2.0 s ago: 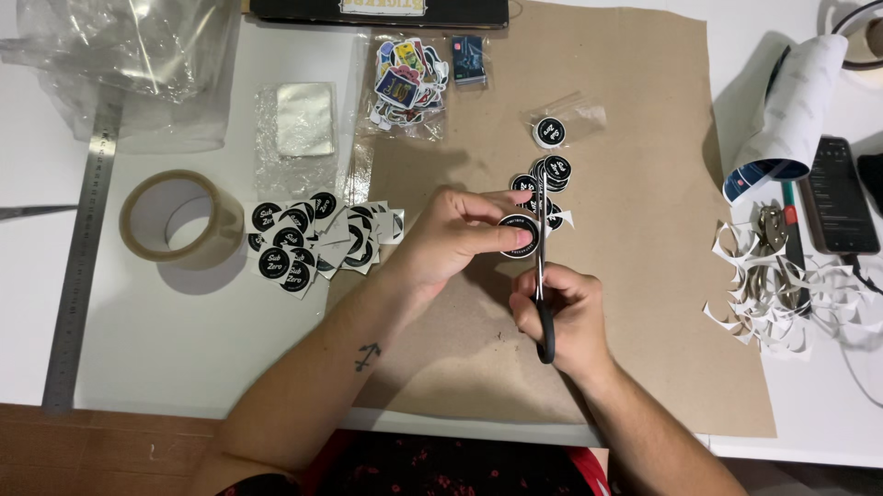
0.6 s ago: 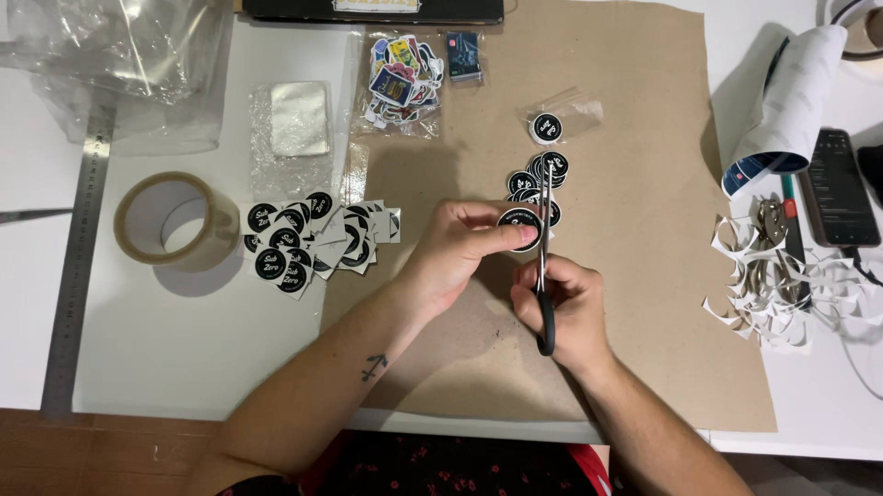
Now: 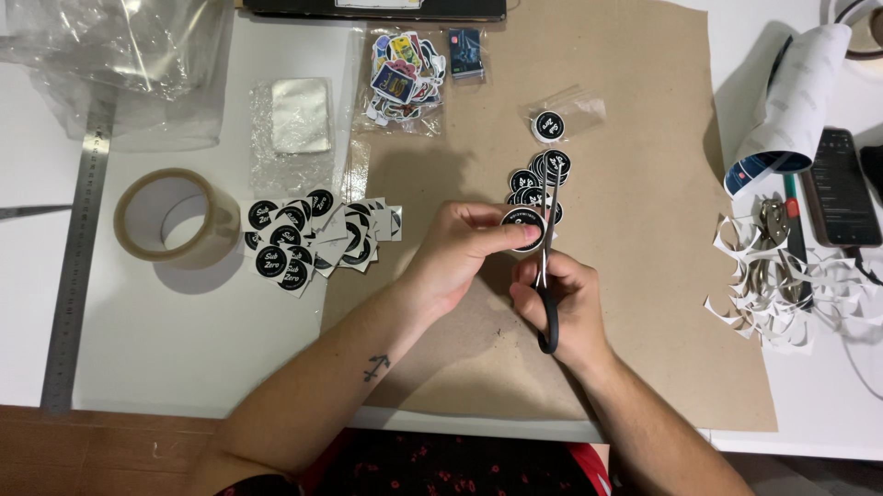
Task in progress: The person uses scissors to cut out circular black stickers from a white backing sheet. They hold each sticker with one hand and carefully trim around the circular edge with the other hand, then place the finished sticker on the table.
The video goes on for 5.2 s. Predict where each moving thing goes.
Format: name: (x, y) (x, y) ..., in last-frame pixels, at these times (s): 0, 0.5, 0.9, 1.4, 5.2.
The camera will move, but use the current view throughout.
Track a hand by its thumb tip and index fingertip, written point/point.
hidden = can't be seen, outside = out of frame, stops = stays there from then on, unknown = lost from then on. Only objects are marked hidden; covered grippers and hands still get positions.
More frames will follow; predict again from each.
black-handled scissors: (546, 256) (546, 255) (545, 257) (539, 261) (854, 350)
round black sticker: (523, 229) (524, 229) (520, 228) (514, 229) (541, 198)
left hand: (537, 237)/(531, 229) (537, 237)/(530, 228) (540, 234)/(534, 221) (539, 238)/(537, 215) (279, 185)/(285, 202)
right hand: (506, 286)/(515, 285) (504, 283)/(515, 284) (507, 286)/(519, 286) (503, 293)/(516, 291) (848, 309)/(882, 301)

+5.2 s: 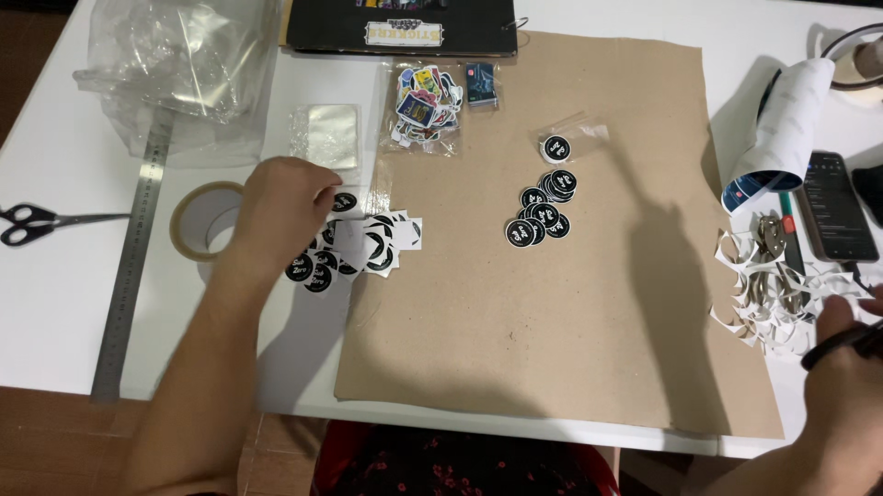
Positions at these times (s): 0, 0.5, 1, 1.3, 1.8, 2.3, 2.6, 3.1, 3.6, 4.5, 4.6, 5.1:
black-handled scissors: (848, 340) (576, 288) (618, 213) (614, 229) (597, 260) (600, 266) (604, 266) (603, 264) (608, 262) (603, 263) stops
black Sub Zero sticker: hidden (511, 303) (559, 218) (553, 228) (591, 200) (591, 216) (595, 219) (597, 214) (598, 221) (593, 220) (590, 220) (583, 219)
left hand: (322, 187)/(326, 203) (503, 304)/(510, 302) (537, 198)/(538, 167) (569, 226)/(562, 225) (600, 199)/(589, 207) (597, 217)/(586, 231) (603, 218)/(589, 234) (609, 217)/(594, 230) (612, 226)/(603, 228) (613, 232)/(604, 229) (614, 231)/(605, 228) (596, 232)/(587, 226)
right hand: (840, 302)/(872, 294) (541, 313)/(552, 296) (560, 232)/(581, 232) (543, 241)/(566, 247) (542, 280)/(561, 264) (537, 283)/(558, 284) (545, 280)/(566, 283) (545, 278)/(564, 283) (553, 278)/(570, 281) (554, 284)/(572, 286) stops

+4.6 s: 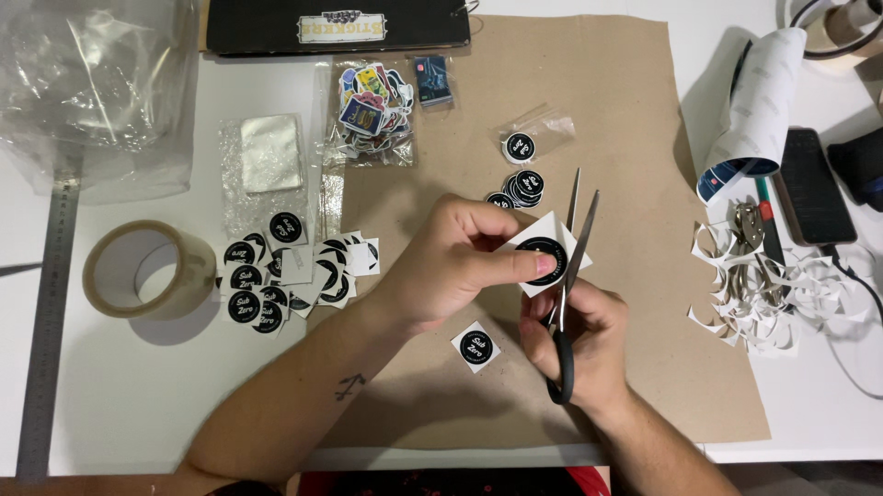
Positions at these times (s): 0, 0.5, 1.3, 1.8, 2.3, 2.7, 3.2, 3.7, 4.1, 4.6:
black Sub Zero sticker: (541, 262) (534, 257) (545, 257) (537, 252) (535, 259) (528, 259) (547, 244) (539, 252) (534, 252) (531, 260)
left hand: (568, 275)/(558, 269) (549, 273)/(539, 265) (579, 258)/(559, 267) (558, 254)/(538, 260) (569, 270)/(556, 265) (543, 267)/(536, 257) (560, 249)/(554, 244) (575, 246)/(562, 242) (556, 255)/(545, 250) (546, 265)/(540, 252)

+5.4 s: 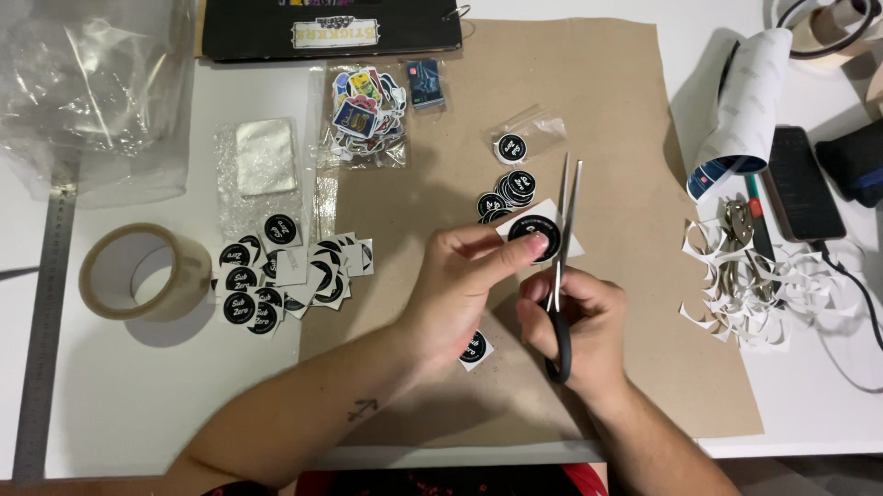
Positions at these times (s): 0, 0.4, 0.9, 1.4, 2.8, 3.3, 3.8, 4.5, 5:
black Sub Zero sticker: (534, 238) (528, 247) (527, 247) (527, 254) (531, 246) (523, 248) (520, 256) (527, 240) (526, 245)
left hand: (544, 252)/(524, 272) (544, 255)/(509, 276) (544, 255)/(526, 259) (541, 266)/(532, 260) (556, 255)/(551, 247) (546, 254)/(541, 243) (537, 269)/(536, 257) (553, 245)/(548, 245) (546, 252)/(538, 241)

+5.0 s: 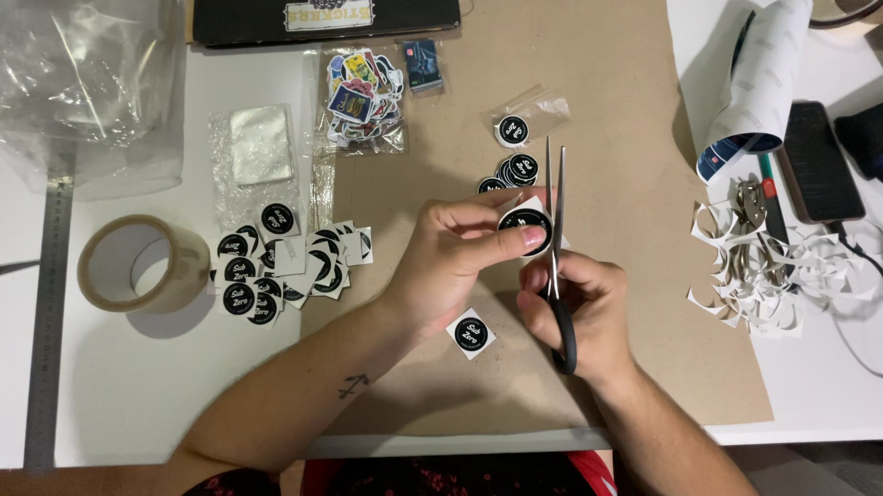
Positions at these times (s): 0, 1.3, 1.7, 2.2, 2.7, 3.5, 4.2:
black Sub Zero sticker: (524, 231) (507, 237) (525, 221) (524, 228) (520, 236) (533, 219) (528, 227)
left hand: (546, 238)/(537, 226) (524, 258)/(524, 239) (538, 232)/(533, 225) (533, 238)/(524, 237) (521, 245)/(513, 242) (546, 235)/(541, 228) (537, 236)/(527, 234)

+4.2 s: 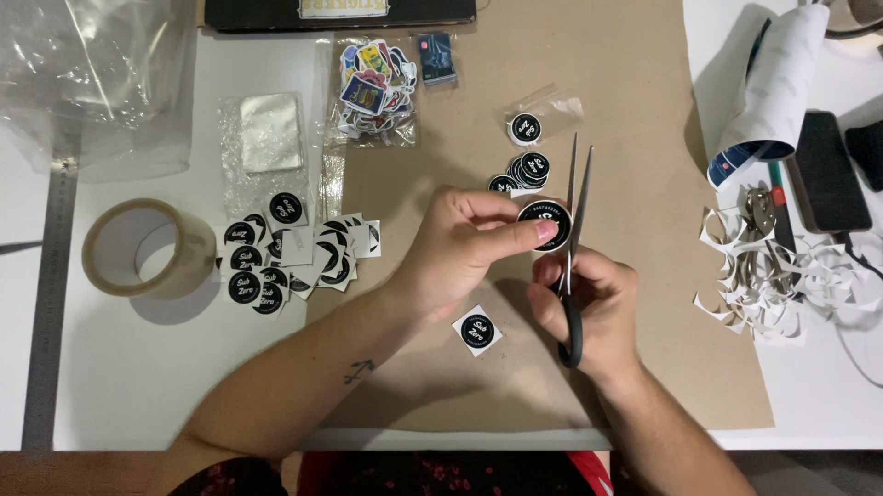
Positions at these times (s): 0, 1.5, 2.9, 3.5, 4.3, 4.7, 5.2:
black-handled scissors: (570, 255) (558, 257) (696, 233) (689, 263) (734, 318) (691, 337) (663, 329)
black Sub Zero sticker: (544, 225) (524, 228) (523, 197) (595, 304) (492, 239) (488, 265) (488, 265)
white backing paper scrap: hidden hidden (551, 181) (585, 251) (589, 338) (575, 379) (569, 418)
left hand: (553, 234)/(542, 231) (527, 240)/(514, 239) (527, 203)/(520, 205) (610, 306)/(610, 294) (500, 236)/(517, 203) (651, 386)/(669, 340) (619, 344)/(618, 350)
right hand: (522, 287)/(541, 284) (521, 296)/(535, 293) (637, 234)/(652, 241) (609, 269)/(642, 273) (631, 331)/(672, 337) (617, 362)/(635, 353) (588, 377)/(610, 355)

